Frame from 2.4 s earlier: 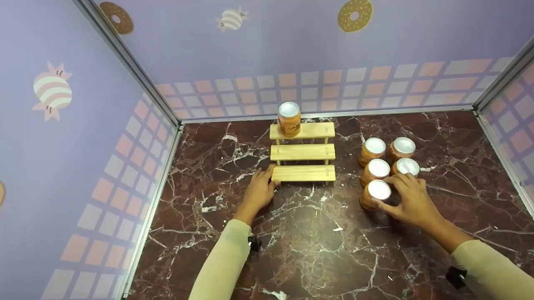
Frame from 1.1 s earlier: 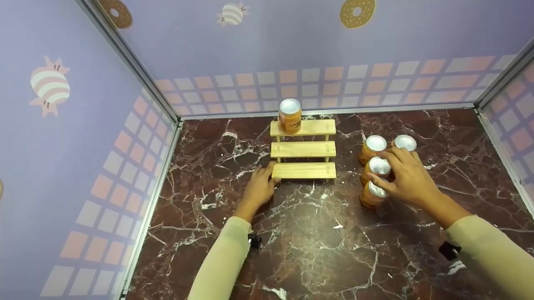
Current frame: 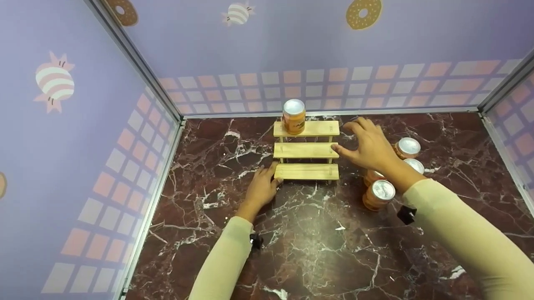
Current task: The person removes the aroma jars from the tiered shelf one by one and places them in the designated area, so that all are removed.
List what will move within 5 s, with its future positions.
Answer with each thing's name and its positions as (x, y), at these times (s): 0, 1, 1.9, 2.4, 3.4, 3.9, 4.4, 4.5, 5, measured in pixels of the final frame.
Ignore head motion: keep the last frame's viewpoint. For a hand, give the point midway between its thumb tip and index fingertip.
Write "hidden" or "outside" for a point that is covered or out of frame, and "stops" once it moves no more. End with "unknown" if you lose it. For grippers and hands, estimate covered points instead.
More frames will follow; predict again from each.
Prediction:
orange jar with white lid: (294, 117) (294, 117) (294, 117) (294, 116) (296, 118) (302, 123) (315, 128) (318, 130) (333, 138)
right hand: (335, 135) (313, 120) (295, 113) (292, 108) (292, 112) (298, 116) (311, 122) (315, 123) (330, 131)

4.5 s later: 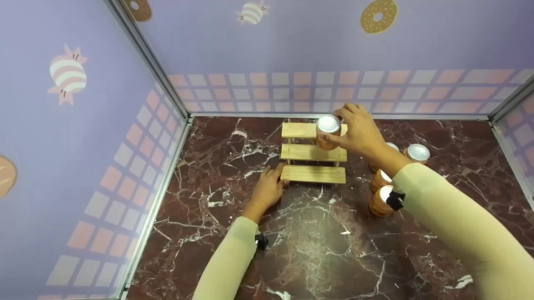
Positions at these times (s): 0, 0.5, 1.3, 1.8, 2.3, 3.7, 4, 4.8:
orange jar with white lid: (328, 133) (342, 141) (362, 147) (377, 152) (396, 161) (422, 183) (422, 189) (418, 199)
right hand: (325, 125) (340, 134) (360, 141) (376, 146) (396, 155) (423, 177) (424, 182) (418, 194)

